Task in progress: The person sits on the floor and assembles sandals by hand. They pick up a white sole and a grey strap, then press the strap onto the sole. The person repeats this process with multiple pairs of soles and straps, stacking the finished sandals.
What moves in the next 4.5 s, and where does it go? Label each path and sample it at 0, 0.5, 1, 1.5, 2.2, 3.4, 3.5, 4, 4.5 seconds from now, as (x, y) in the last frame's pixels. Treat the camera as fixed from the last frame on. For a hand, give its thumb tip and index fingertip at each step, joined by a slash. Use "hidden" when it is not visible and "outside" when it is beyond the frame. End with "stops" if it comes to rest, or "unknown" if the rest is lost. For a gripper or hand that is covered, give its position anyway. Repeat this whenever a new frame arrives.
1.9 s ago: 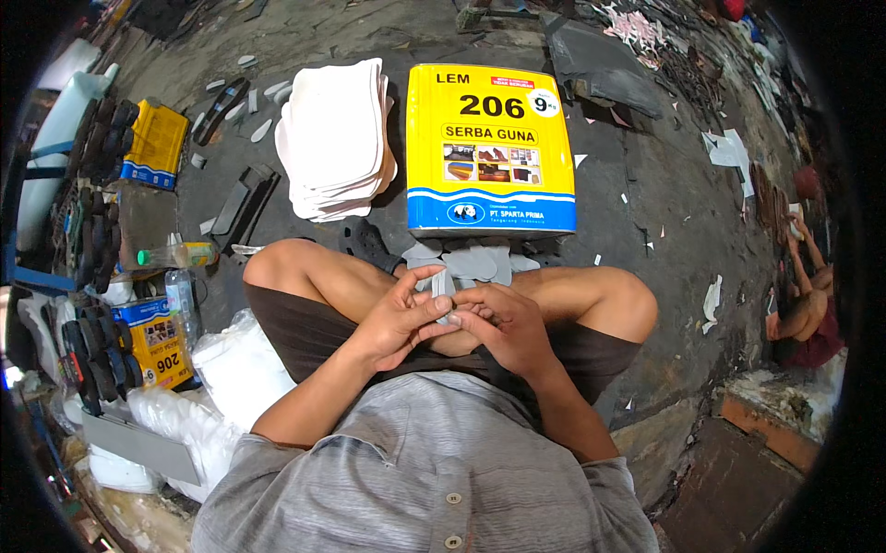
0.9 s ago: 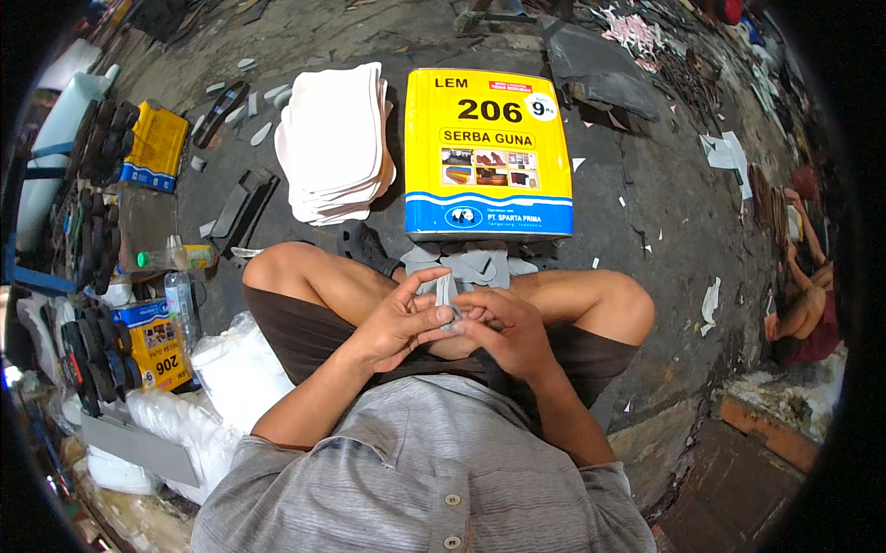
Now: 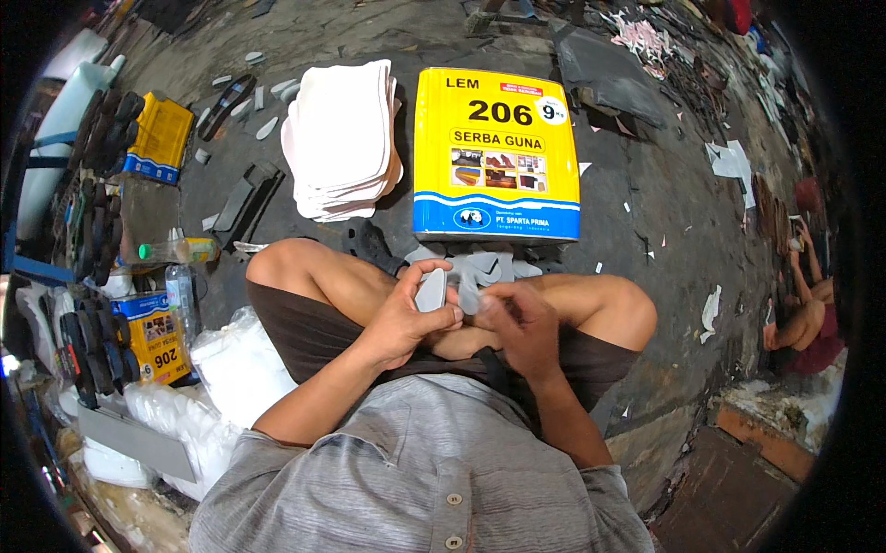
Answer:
stack of grey teardrop pieces: (432, 292) (425, 296) (447, 298) (460, 303) (460, 300) (464, 317) (459, 306) (458, 302) hidden
left hand: (459, 310)/(448, 267) (455, 316)/(440, 272) (444, 302)/(450, 267) (465, 335)/(465, 278) (466, 310)/(464, 278) (466, 343)/(467, 289) (463, 325)/(460, 289) (449, 298)/(451, 287) (440, 274)/(441, 267)
right hand: (487, 301)/(487, 295) (560, 264)/(566, 252) (457, 328)/(459, 304) (479, 293)/(476, 286) (493, 295)/(490, 293) (479, 306)/(485, 282) (469, 309)/(476, 286) (463, 310)/(466, 289) (559, 260)/(555, 250)

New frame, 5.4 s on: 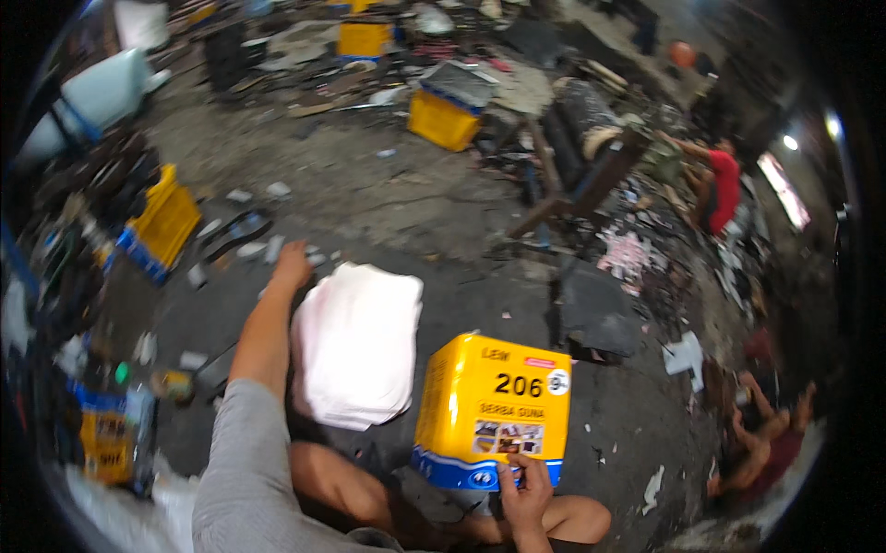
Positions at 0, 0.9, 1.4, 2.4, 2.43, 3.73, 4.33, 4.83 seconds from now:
stack of grey teardrop pieces: hidden (419, 447) (431, 494) (443, 519) (442, 519) (424, 511) (452, 533) (453, 533)
small stack of grey teardrop pieces: (316, 259) (442, 446) (517, 463) stops
left hand: (311, 267)/(303, 242) (422, 468)/(423, 440) (433, 509)/(435, 477) (445, 535)/(446, 503) (445, 535)/(445, 503) (431, 528)/(429, 489) (455, 552)/(463, 519) (459, 546)/(469, 527)
right hand: (499, 468)/(513, 458) (429, 488)/(440, 454) (462, 535)/(471, 510) (452, 547)/(456, 531) (453, 545)/(457, 531) (460, 533)/(462, 519) (473, 530)/(467, 522) (474, 530)/(465, 532)

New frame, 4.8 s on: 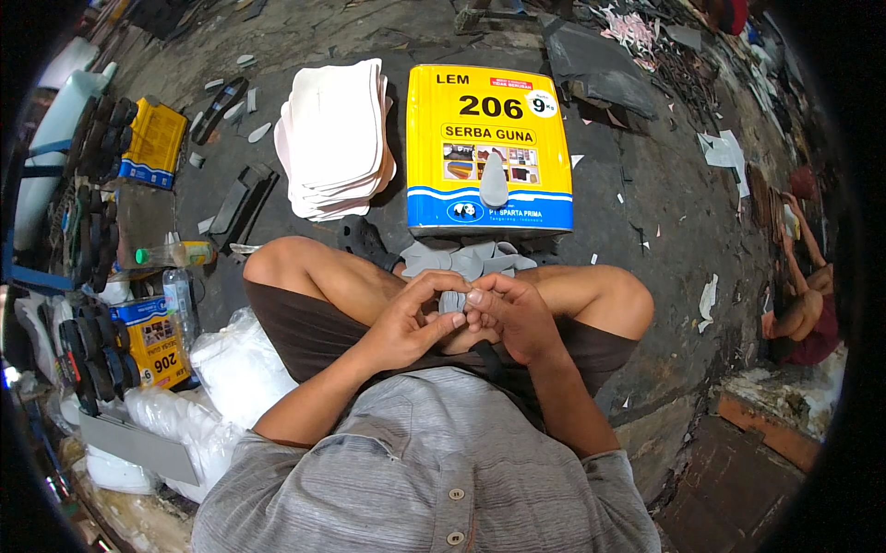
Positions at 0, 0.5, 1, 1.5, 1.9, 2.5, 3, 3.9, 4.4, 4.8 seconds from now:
stack of grey teardrop pieces: (451, 301) (423, 290) (414, 290) (439, 291) (422, 275) (451, 293) (450, 306) (447, 288) (461, 290) (464, 285)
left hand: (461, 319)/(467, 289) (445, 294)/(433, 282) (443, 301)/(428, 288) (460, 312)/(454, 279) (426, 268)/(431, 259) (445, 284)/(452, 263) (443, 311)/(456, 273) (446, 309)/(449, 264) (456, 308)/(465, 265) (463, 309)/(466, 258)
right hand: (474, 293)/(466, 299) (489, 279)/(488, 282) (518, 281)/(517, 282) (464, 296)/(465, 281) (527, 274)/(525, 273) (464, 323)/(468, 307) (514, 278)/(513, 274) (496, 296)/(501, 274) (522, 275)/(522, 270) (473, 317)/(476, 302)

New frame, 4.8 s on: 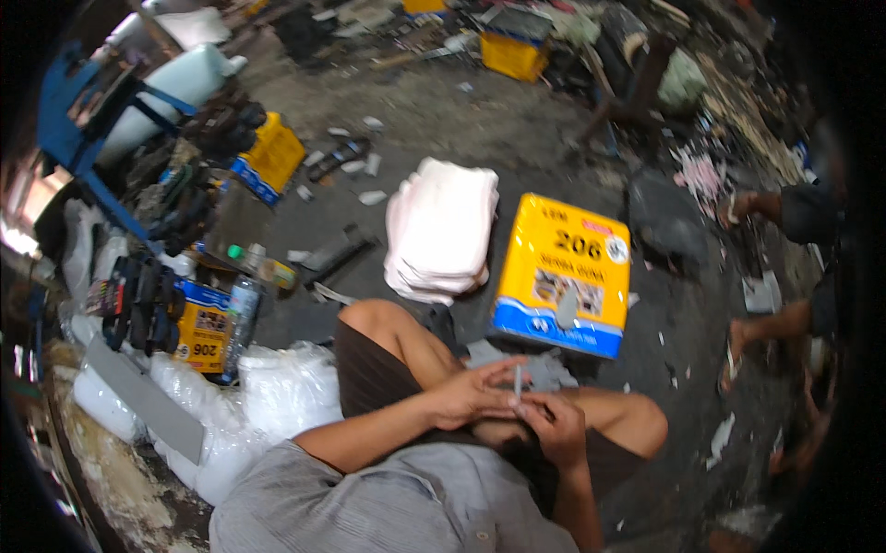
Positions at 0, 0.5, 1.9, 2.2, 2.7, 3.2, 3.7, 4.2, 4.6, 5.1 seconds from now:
stack of grey teardrop pieces: (518, 384) (518, 393) (500, 395) (500, 389) (517, 375) (521, 379) (526, 377) (522, 376) (522, 384) (521, 386)
left hand: (513, 402)/(525, 363) (515, 418)/(533, 361) (501, 376)/(501, 355) (497, 361)/(496, 342) (509, 378)/(516, 363) (511, 383)/(516, 380) (514, 385)/(519, 380) (508, 383)/(514, 379) (513, 387)/(517, 383) (515, 394)/(516, 385)
right hand: (520, 411)/(524, 400) (526, 407)/(524, 401) (544, 393)/(546, 389) (507, 396)/(514, 378) (511, 392)/(521, 387) (522, 392)/(523, 385) stops

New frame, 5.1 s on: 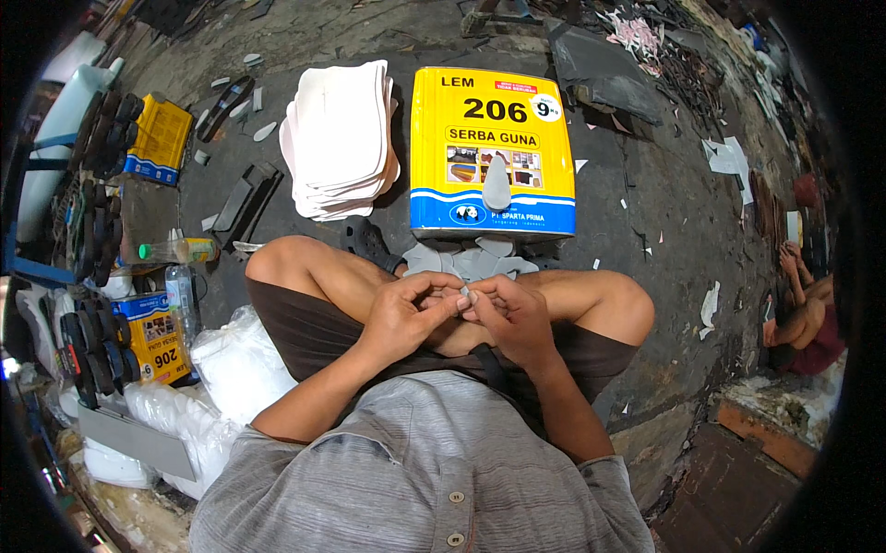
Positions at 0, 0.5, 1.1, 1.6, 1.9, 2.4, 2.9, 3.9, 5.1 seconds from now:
thick stack of grey teardrop pieces: (257, 98) (257, 98) (257, 98) (257, 98) (257, 101) (241, 143) (437, 285) (445, 306) (447, 304)
stack of grey teardrop pieces: (239, 108) (239, 108) (239, 108) (239, 108) (233, 122) (220, 157) (245, 162) stops
left hand: (462, 302)/(461, 290) (437, 287)/(437, 281) (273, 170)/(273, 164) (276, 104)/(257, 96) (269, 111)/(251, 109) (278, 168)/(259, 148) (425, 270)/(444, 250) (447, 318)/(453, 276) (441, 300)/(454, 276)
right hand: (471, 296)/(470, 293) (525, 278)/(525, 278) (542, 257)/(540, 248) (501, 218)/(507, 214) (498, 232)/(505, 222) (444, 218)/(456, 203) (451, 303)/(455, 269) (518, 274)/(512, 277) (483, 303)/(477, 299)

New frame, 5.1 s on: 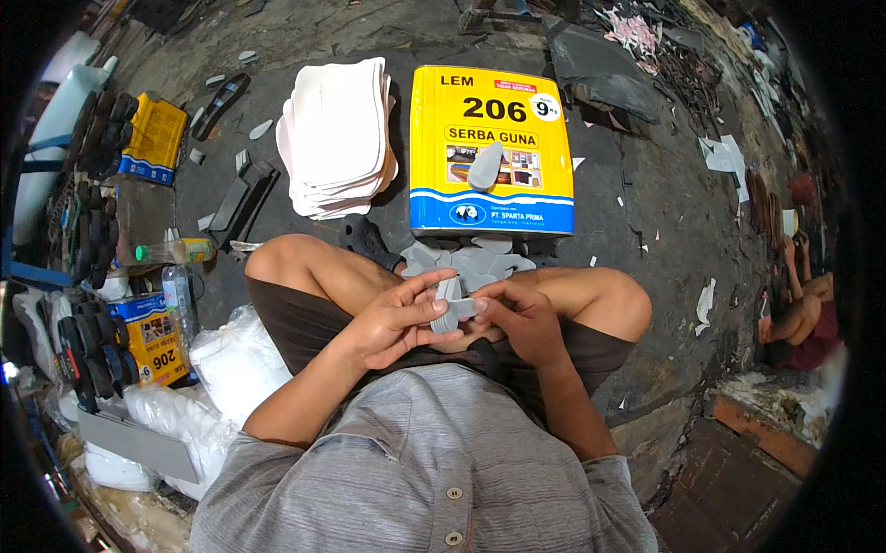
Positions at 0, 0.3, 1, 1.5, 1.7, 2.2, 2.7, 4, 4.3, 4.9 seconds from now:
thick stack of grey teardrop pieces: (447, 304) (436, 292) (447, 296) (447, 298) (452, 295) (452, 306) (431, 286) (450, 297) (449, 295) (456, 291)
left hand: (442, 299)/(454, 275) (431, 286)/(438, 266) (442, 292)/(447, 269) (440, 292)/(448, 267) (438, 297)/(449, 271) (447, 310)/(456, 272) (459, 297)/(438, 262) (441, 303)/(451, 264) (444, 303)/(455, 261) (445, 293)/(440, 275)
right hand: (483, 302)/(477, 297) (487, 289)/(490, 272) (462, 321)/(463, 302) (465, 320)/(468, 300) (489, 292)/(491, 284) (498, 289)/(497, 287) (489, 297)/(492, 289) (473, 312)/(476, 300) (463, 316)/(464, 309) (475, 291)/(478, 287)

